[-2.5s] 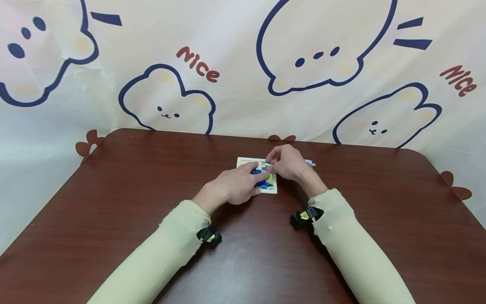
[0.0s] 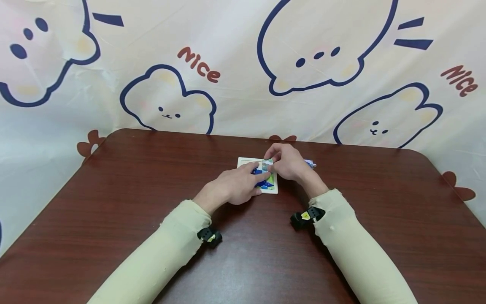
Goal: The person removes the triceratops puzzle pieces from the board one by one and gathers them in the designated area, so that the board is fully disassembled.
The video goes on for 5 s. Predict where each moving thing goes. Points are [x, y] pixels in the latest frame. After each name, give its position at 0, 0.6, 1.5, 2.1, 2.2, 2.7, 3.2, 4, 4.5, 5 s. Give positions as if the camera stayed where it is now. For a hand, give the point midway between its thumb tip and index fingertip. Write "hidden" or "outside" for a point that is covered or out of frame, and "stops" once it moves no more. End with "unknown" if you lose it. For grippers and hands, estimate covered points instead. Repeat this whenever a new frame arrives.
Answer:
teal and white puzzle piece: [268, 165] [268, 164] [272, 158] [282, 154] [285, 154] [299, 152] [313, 155] [323, 164] stops
right hand: [262, 163] [263, 163] [267, 156] [278, 150] [280, 150] [295, 150] [310, 151] [320, 161] stops

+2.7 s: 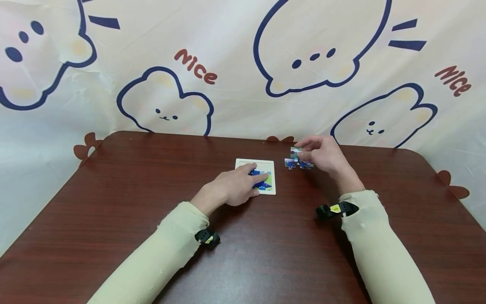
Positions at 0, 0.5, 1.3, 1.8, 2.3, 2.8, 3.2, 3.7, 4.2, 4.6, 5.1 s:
teal and white puzzle piece: [296, 153] [311, 155] [320, 164] stops
right hand: [292, 150] [307, 152] [317, 162] [318, 162] [317, 159] [303, 153] [285, 153] [249, 164] [238, 174] stops

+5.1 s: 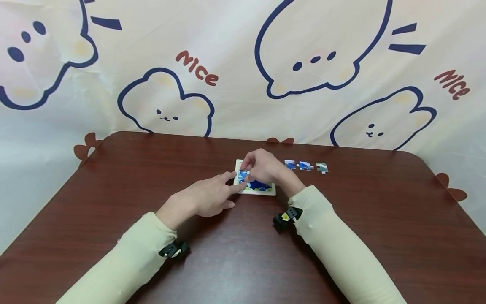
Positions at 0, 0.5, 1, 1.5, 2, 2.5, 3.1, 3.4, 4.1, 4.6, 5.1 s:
light blue puzzle piece: [244, 176] [244, 175] [244, 175] [244, 175] [244, 175] [244, 175] [245, 173] [247, 171] [267, 166] [279, 165] [289, 173]
right hand: [240, 175] [239, 174] [238, 175] [238, 176] [238, 175] [239, 174] [240, 172] [242, 170] [261, 165] [274, 166] [285, 172]

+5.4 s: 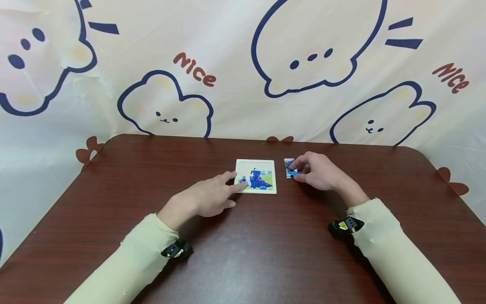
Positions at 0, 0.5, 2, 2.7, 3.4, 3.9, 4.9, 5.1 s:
right hand: [288, 174] [291, 176] [251, 173] stops

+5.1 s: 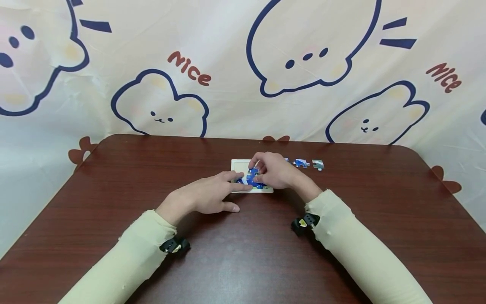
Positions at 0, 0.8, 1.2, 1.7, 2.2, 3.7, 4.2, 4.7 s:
dark blue puzzle piece: [253, 175] [258, 170] [273, 169] [291, 169] [305, 175] hidden hidden hidden
right hand: [247, 174] [253, 169] [267, 168] [288, 168] [300, 173] [267, 173] [256, 176] [256, 177]

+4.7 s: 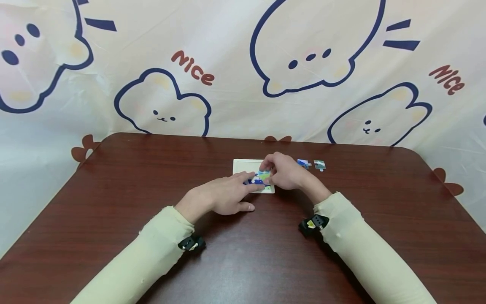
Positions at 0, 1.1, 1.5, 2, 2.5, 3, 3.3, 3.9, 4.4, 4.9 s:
green and sky-blue puzzle piece: [264, 176] [264, 174] [263, 174] [265, 173] [266, 169] [276, 166] [287, 164] [309, 168] [322, 177] [322, 179]
right hand: [258, 177] [258, 174] [258, 174] [259, 171] [263, 167] [272, 163] [283, 162] [306, 164] [319, 175] [320, 176]

